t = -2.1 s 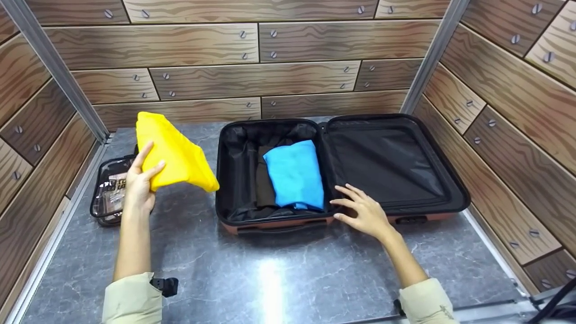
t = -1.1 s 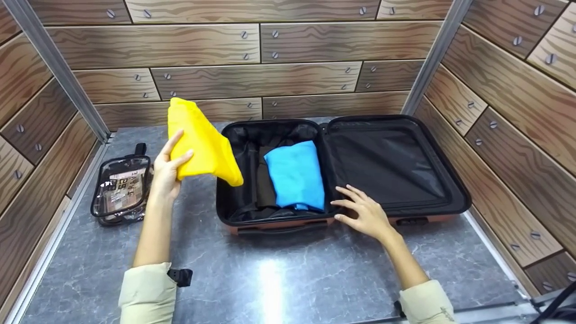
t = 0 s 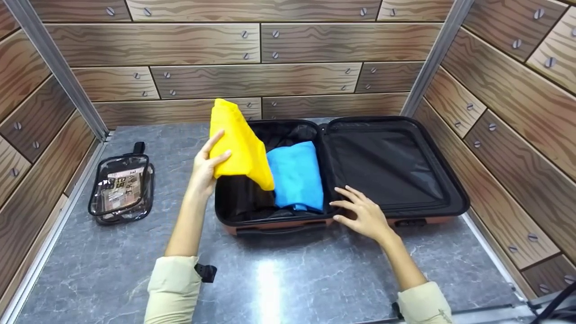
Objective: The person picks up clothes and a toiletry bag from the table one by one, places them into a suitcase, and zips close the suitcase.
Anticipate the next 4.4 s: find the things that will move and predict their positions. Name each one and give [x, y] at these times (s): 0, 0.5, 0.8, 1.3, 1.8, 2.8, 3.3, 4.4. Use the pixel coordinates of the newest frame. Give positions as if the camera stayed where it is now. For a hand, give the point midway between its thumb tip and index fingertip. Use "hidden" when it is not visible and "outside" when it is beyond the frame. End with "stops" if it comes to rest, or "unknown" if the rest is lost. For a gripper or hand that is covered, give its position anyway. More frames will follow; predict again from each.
folded yellow garment: [239, 147] [257, 148] [270, 148] [286, 151] [297, 157] [286, 177] stops
left hand: [237, 146] [256, 147] [268, 148] [284, 150] [294, 156] [275, 181] [273, 186] [269, 189]

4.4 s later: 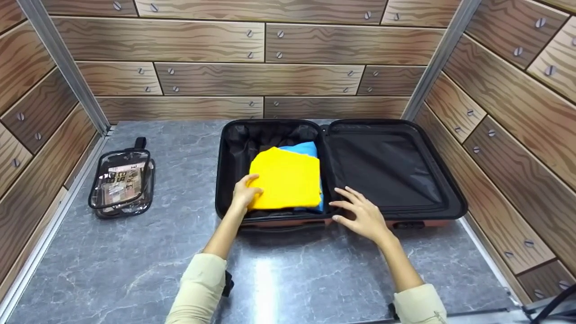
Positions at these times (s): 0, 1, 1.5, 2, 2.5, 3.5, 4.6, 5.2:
left hand: [269, 187] [250, 171] [201, 172] [139, 189] [119, 203] [119, 198] [129, 203] [141, 198]

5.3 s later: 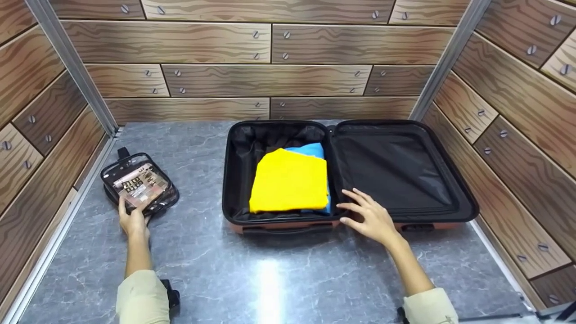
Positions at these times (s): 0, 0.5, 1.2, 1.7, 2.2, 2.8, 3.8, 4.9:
clear toiletry bag with black trim: [140, 185] [140, 187] [147, 176] [160, 167] [173, 163] [194, 160] [224, 159] [253, 158]
left hand: [149, 200] [145, 204] [150, 193] [159, 186] [169, 181] [187, 180] [216, 177] [246, 172]

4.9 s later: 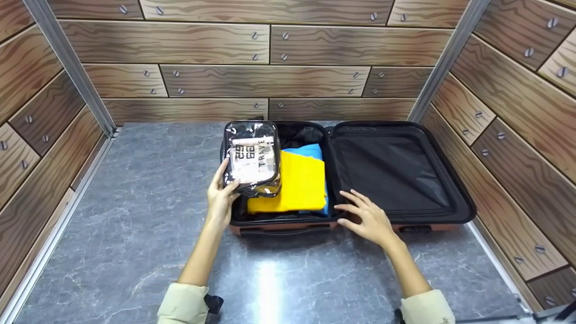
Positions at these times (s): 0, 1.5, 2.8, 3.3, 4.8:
clear toiletry bag with black trim: [251, 158] [283, 162] [276, 169] stops
left hand: [244, 173] [276, 172] [268, 185] [267, 186] [259, 184]

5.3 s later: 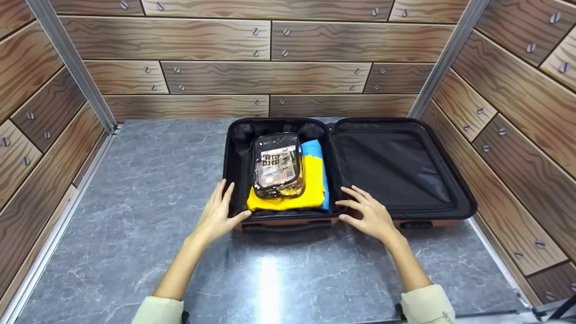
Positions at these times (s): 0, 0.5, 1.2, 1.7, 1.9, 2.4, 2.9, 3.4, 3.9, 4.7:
pink suitcase's black-lined lid: [402, 168] [402, 168] [402, 168] [402, 168] [402, 168] [402, 168] [402, 168] [401, 169] [404, 165] [414, 150]
right hand: [345, 213] [345, 213] [348, 210] [396, 192] [427, 189] [470, 202] [465, 206] [464, 208] [469, 201] [480, 170]

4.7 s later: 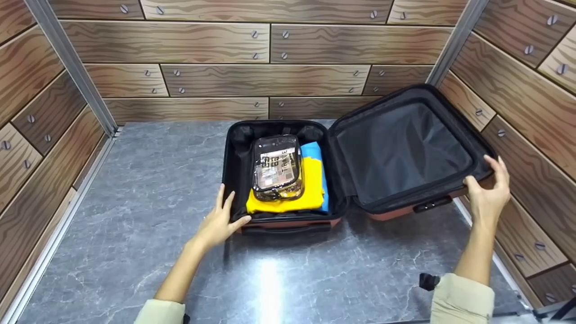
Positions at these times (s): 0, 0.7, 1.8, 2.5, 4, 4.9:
pink suitcase's black-lined lid: [412, 151] [409, 137] [401, 128] [391, 124] [370, 120] [352, 117]
right hand: [480, 172] [464, 147] [439, 137] [421, 134] [379, 137] [347, 141]

